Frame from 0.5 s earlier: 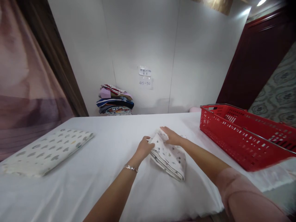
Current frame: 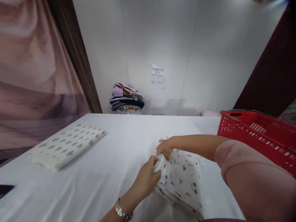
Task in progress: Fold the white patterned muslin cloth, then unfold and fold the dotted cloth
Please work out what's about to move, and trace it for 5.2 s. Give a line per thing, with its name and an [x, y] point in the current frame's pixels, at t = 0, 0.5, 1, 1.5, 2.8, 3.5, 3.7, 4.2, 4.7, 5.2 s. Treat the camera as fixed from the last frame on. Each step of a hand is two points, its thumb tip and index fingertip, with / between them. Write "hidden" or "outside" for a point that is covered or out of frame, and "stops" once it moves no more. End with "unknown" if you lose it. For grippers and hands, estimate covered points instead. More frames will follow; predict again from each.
white patterned muslin cloth: [180, 179] [167, 161] [156, 141] [157, 149] stops
left hand: [159, 171]/[160, 163] [148, 147]/[151, 137] [138, 157]/[146, 151] [145, 164]/[146, 162] [146, 167]/[149, 165] [146, 169]/[148, 165] [146, 169]/[148, 165] [146, 168]/[148, 165] [146, 165]/[147, 164] [148, 164]/[149, 165]

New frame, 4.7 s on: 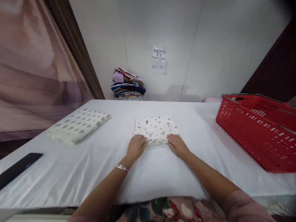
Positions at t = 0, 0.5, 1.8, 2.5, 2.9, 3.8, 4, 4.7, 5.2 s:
white patterned muslin cloth: [156, 129] [156, 129] [155, 130] [154, 131] [154, 131] [156, 132] [156, 132] [157, 132] [157, 137]
left hand: [146, 141]/[147, 141] [148, 141]/[149, 142] [149, 137]/[149, 136] [151, 140]/[148, 134] [147, 130]/[143, 125] [146, 123]/[141, 119] [145, 124]/[141, 120] [139, 128]/[135, 124] [135, 139]/[133, 137]
right hand: [170, 144]/[166, 138] [163, 138]/[160, 138] [168, 141]/[166, 142] [160, 134]/[161, 128] [160, 133]/[161, 128] [165, 125]/[166, 120] [164, 125]/[166, 120] [171, 128]/[173, 122] [176, 143]/[178, 134]

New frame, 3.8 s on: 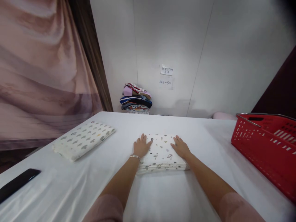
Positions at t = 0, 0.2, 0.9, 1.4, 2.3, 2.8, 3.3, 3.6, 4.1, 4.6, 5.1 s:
white patterned muslin cloth: [163, 152] [163, 152] [164, 152] [164, 160] stops
left hand: [152, 140]/[147, 135] [151, 142]/[147, 136] [145, 146]/[140, 141] [139, 159]/[137, 156] [134, 168]/[135, 164] [135, 168]/[136, 165] [133, 167]/[135, 164] [133, 166]/[135, 164] [133, 166]/[134, 163] [133, 166]/[134, 161] [138, 175]/[137, 171]
right hand: [172, 144]/[174, 138] [172, 143]/[173, 138] [180, 148]/[182, 141] [186, 169]/[188, 156] [140, 168]/[141, 170] [139, 167]/[140, 169] [139, 164]/[139, 169] [137, 168]/[138, 169] [139, 166]/[139, 170] stops

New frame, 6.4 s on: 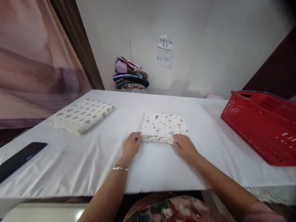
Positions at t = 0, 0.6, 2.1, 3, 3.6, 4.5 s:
left hand: [141, 137]/[142, 133] [141, 135]/[141, 133] [162, 136]/[162, 137] [162, 139]/[162, 139] [163, 140]/[163, 137] [164, 140]/[164, 138]
right hand: [175, 143]/[171, 137] [189, 146]/[185, 140] [188, 137]/[184, 137] [189, 140]/[185, 139] [184, 140]/[181, 137] [181, 140]/[178, 139]

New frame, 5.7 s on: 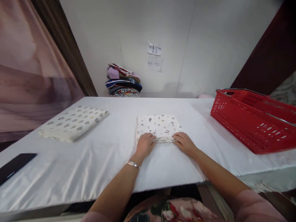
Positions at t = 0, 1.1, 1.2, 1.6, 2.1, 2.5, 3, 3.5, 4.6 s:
white patterned muslin cloth: [159, 128] [159, 129] [159, 128] [158, 128] [157, 129] [158, 130] [159, 130] [166, 128] [171, 124]
left hand: [155, 142]/[157, 139] [155, 137]/[152, 131] [154, 138]/[152, 131] [153, 138]/[152, 131] [151, 125]/[147, 119] [150, 125]/[147, 120] [143, 124]/[139, 121] [150, 130]/[146, 129] [149, 122]/[151, 120]
right hand: [175, 141]/[172, 137] [177, 141]/[173, 139] [174, 139]/[171, 136] [157, 131]/[157, 124] [158, 128]/[158, 123] [165, 121]/[167, 117] [171, 123]/[172, 118] [182, 124]/[184, 116] [158, 146]/[155, 135]

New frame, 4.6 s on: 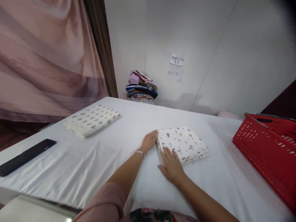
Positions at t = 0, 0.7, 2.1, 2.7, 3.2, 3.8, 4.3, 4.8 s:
white patterned muslin cloth: [181, 144] [182, 144] [182, 143] [179, 144] [174, 143] [167, 142] stops
left hand: [157, 135]/[159, 132] [158, 148]/[159, 149] [159, 135]/[159, 130] [159, 133]/[153, 126] [157, 128]/[155, 119] [183, 152]/[183, 148] [188, 158]/[188, 158] [189, 158]/[189, 157]
right hand: [160, 166]/[160, 151] [167, 160]/[163, 149] [162, 165]/[160, 153] [172, 159]/[171, 147] [196, 150]/[198, 152] [194, 153]/[194, 158] [195, 158]/[193, 155] [193, 160]/[192, 152]

